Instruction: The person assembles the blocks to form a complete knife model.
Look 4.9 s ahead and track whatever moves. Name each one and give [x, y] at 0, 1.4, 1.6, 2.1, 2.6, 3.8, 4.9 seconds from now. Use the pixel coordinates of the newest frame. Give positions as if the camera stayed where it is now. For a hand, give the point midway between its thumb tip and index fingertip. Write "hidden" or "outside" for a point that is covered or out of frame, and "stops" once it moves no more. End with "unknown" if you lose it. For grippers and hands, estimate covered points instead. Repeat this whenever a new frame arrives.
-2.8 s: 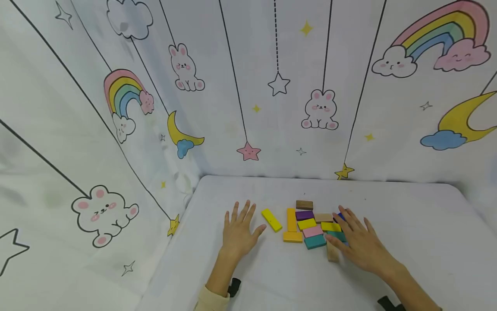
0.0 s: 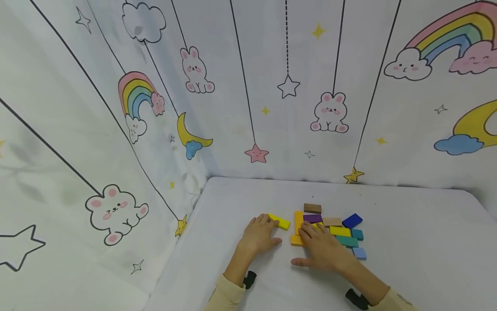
long yellow block: [278, 221] [269, 217] [268, 214] [268, 212] [268, 211] stops
long orange block: [299, 223] [294, 219] [293, 218] [291, 218] [290, 217] [290, 212] [289, 209]
purple block: [313, 219] [313, 219] [313, 219] [313, 219] [311, 215] hidden [310, 207]
left hand: [281, 233] [275, 228] [275, 226] [275, 224] [274, 223] stops
right hand: [297, 248] [294, 239] [294, 239] [294, 238] [294, 232] [288, 225] [288, 222]

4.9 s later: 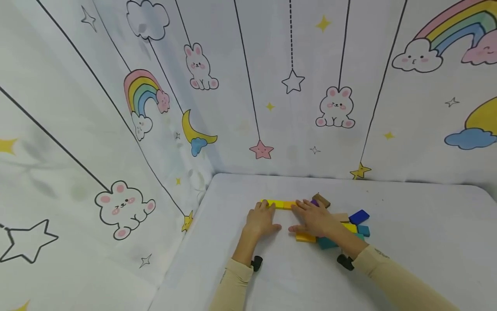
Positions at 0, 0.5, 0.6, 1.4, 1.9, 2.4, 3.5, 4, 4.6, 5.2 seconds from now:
left hand: [279, 216] [279, 215] [279, 214] [291, 216] stops
right hand: [293, 219] [300, 212] [304, 212] [310, 218] stops

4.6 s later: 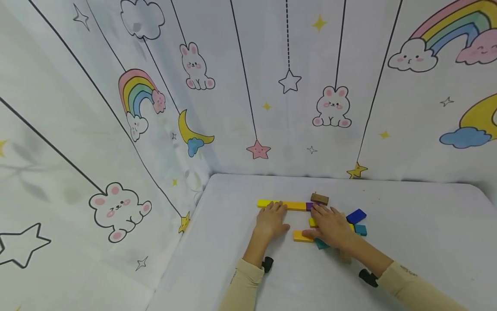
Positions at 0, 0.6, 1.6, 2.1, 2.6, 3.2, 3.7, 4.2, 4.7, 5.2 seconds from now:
dark brown wooden block: [320, 199] [320, 199] [320, 198] [322, 199] [326, 200] [330, 200] [333, 201] [334, 203] [334, 206] [334, 207]
right hand: [309, 223] [309, 220] [312, 208] [317, 206] [320, 206] [324, 207] [327, 209] [328, 211] [328, 212] [328, 215]

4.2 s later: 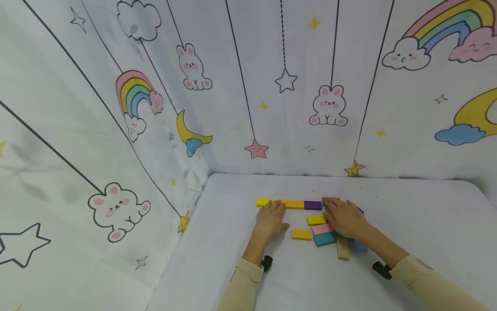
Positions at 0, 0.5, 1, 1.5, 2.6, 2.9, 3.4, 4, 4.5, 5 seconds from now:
light tan wooden block: hidden hidden hidden hidden [333, 215] [334, 215] [335, 215] [339, 215] [347, 214] [350, 215]
right hand: [325, 208] [325, 210] [325, 213] [325, 213] [329, 224] [330, 227] [331, 227] [334, 226] [342, 223] [345, 224]

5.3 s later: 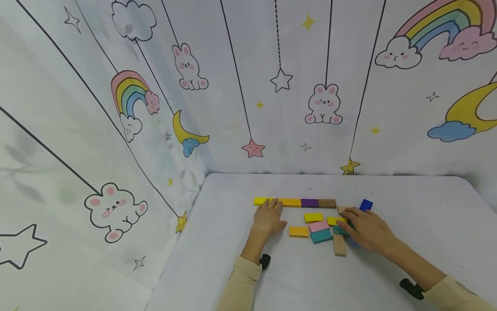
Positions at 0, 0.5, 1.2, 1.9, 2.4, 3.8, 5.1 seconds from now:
short yellow block: [313, 218] [313, 218] [313, 218] [313, 218] [313, 218] [310, 215] [301, 211]
right hand: [342, 220] [342, 217] [340, 214] [339, 213] [327, 218] [310, 230] [301, 229]

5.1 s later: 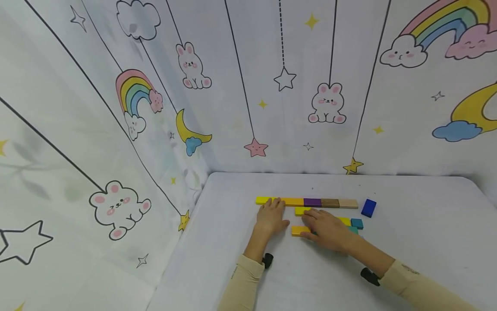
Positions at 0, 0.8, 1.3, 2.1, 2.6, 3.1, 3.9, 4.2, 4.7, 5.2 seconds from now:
right hand: [303, 229] [302, 227] [301, 227] [300, 226] [300, 226] [304, 226] [300, 243] [298, 246] [298, 241] [300, 238]

